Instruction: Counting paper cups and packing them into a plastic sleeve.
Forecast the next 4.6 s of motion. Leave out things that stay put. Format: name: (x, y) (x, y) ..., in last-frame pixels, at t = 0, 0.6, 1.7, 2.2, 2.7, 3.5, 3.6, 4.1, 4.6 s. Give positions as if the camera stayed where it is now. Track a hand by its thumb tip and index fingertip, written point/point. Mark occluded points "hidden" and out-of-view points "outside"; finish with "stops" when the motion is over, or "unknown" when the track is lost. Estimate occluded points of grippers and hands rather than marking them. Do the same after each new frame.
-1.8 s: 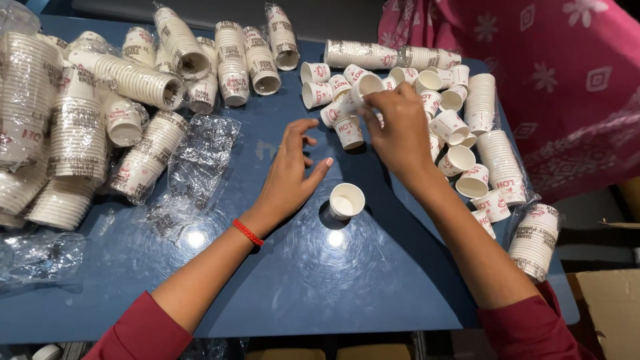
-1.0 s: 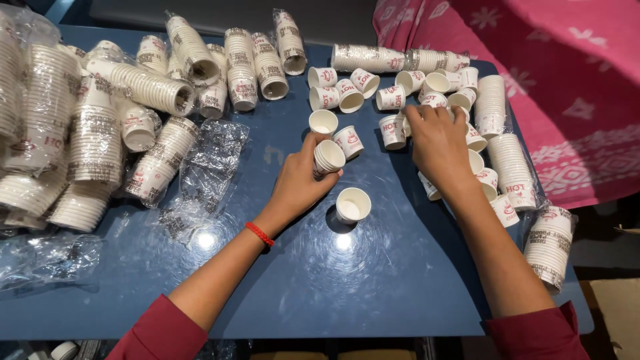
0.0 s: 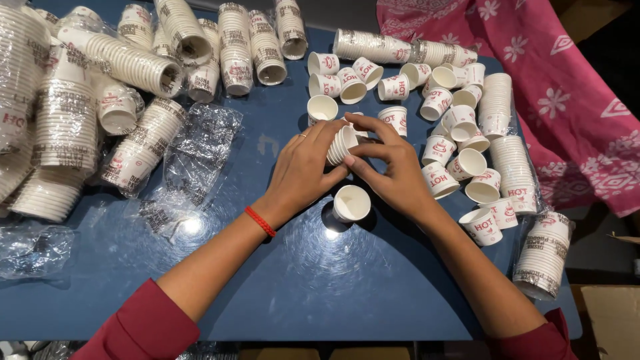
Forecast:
short stack of nested paper cups: (341, 145) (341, 153) (328, 146) (338, 154) (340, 156) (345, 161) (346, 162) (334, 154) (337, 156)
white paper cup with red print: hidden hidden hidden hidden hidden hidden hidden (387, 167) (344, 207)
left hand: (348, 164)/(343, 123) (352, 172)/(343, 134) (349, 153)/(333, 127) (359, 167)/(344, 133) (360, 171)/(347, 135) (356, 182)/(355, 146) (356, 180)/(355, 145) (357, 168)/(341, 136) (359, 170)/(344, 136)
right hand: (347, 162)/(345, 156) (352, 166)/(351, 165) (335, 223)/(333, 195) (400, 160)/(411, 126) (395, 154)/(390, 135) (356, 179)/(349, 176) (357, 178)/(349, 175) (396, 180)/(395, 174) (341, 231)/(343, 220)

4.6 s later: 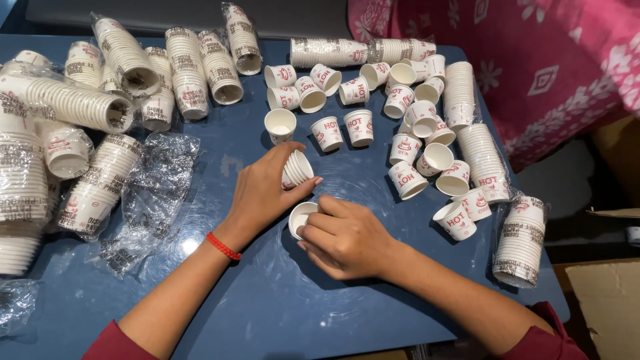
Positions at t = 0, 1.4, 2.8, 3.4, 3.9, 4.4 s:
short stack of nested paper cups: (296, 169) (298, 172) (296, 170) (297, 173) (305, 180) (302, 179)
white paper cup with red print: hidden hidden (347, 151) (304, 224) (310, 223) (310, 223)
left hand: (320, 181)/(301, 148) (321, 187)/(305, 150) (316, 181)/(302, 155) (321, 188)/(305, 157) (323, 202)/(317, 160) (323, 195)/(310, 164)
right hand: (304, 246)/(304, 234) (313, 239)/(304, 227) (366, 155)/(359, 161) (307, 246)/(305, 233) (312, 198)/(310, 187) (351, 166)/(346, 163)

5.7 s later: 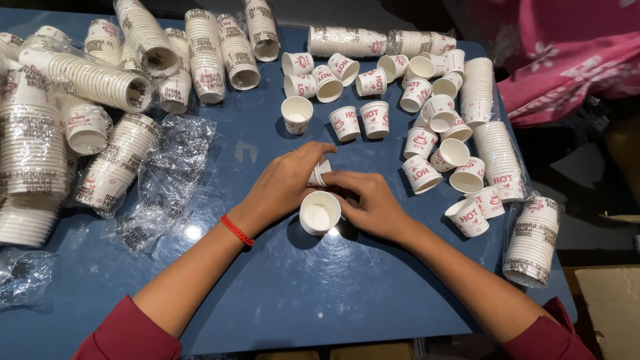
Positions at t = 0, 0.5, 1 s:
white paper cup with red print: hidden (353, 151) (315, 210)
right hand: (331, 196)/(320, 178) (369, 166)/(365, 161) (323, 234)/(321, 222)

